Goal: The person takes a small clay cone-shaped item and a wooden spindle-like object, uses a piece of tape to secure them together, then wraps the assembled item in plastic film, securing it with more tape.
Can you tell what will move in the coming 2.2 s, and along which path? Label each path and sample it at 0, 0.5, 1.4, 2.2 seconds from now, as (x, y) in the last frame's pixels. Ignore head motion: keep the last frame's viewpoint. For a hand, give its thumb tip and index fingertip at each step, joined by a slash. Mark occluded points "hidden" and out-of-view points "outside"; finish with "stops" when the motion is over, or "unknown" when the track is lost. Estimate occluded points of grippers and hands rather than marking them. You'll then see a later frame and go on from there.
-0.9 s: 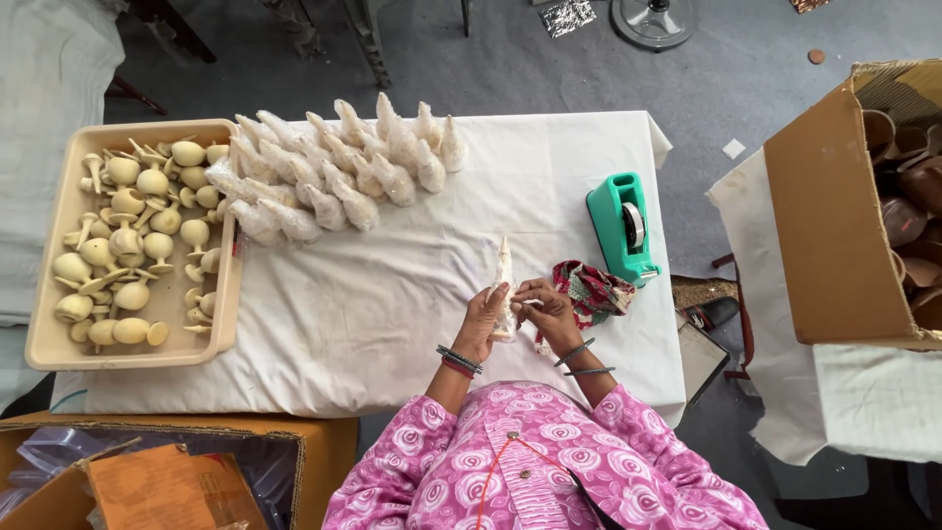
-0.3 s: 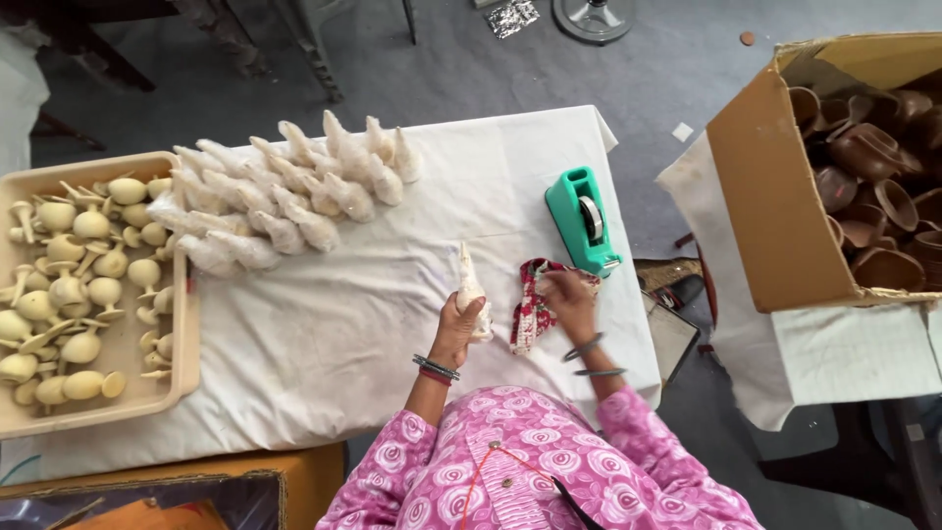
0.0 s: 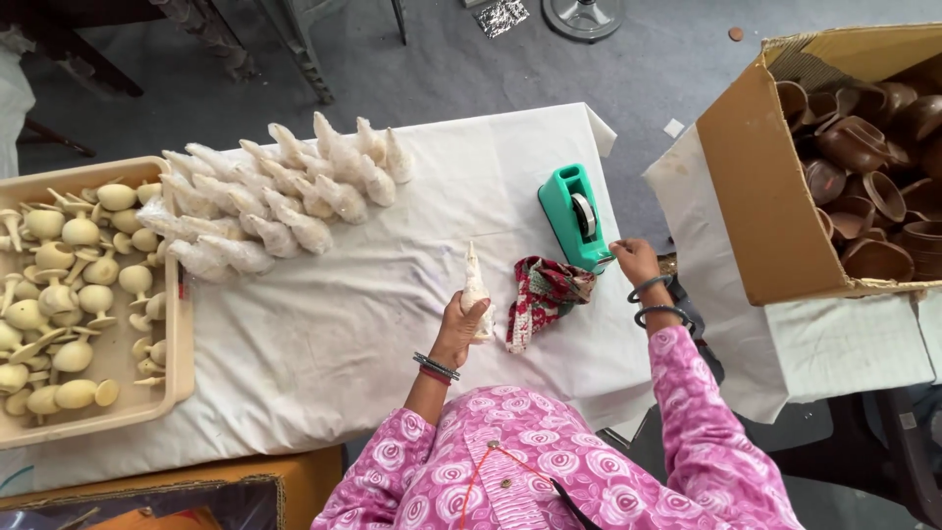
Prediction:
small piece of clear tape: hidden (607, 261) (540, 305) (503, 304)
left hand: (487, 300)/(484, 294) (487, 301)/(484, 294) (502, 312)/(492, 296) (495, 307)/(488, 287)
right hand: (612, 244)/(615, 244) (613, 251)/(616, 252) (555, 296)/(552, 293) (511, 301)/(511, 295)

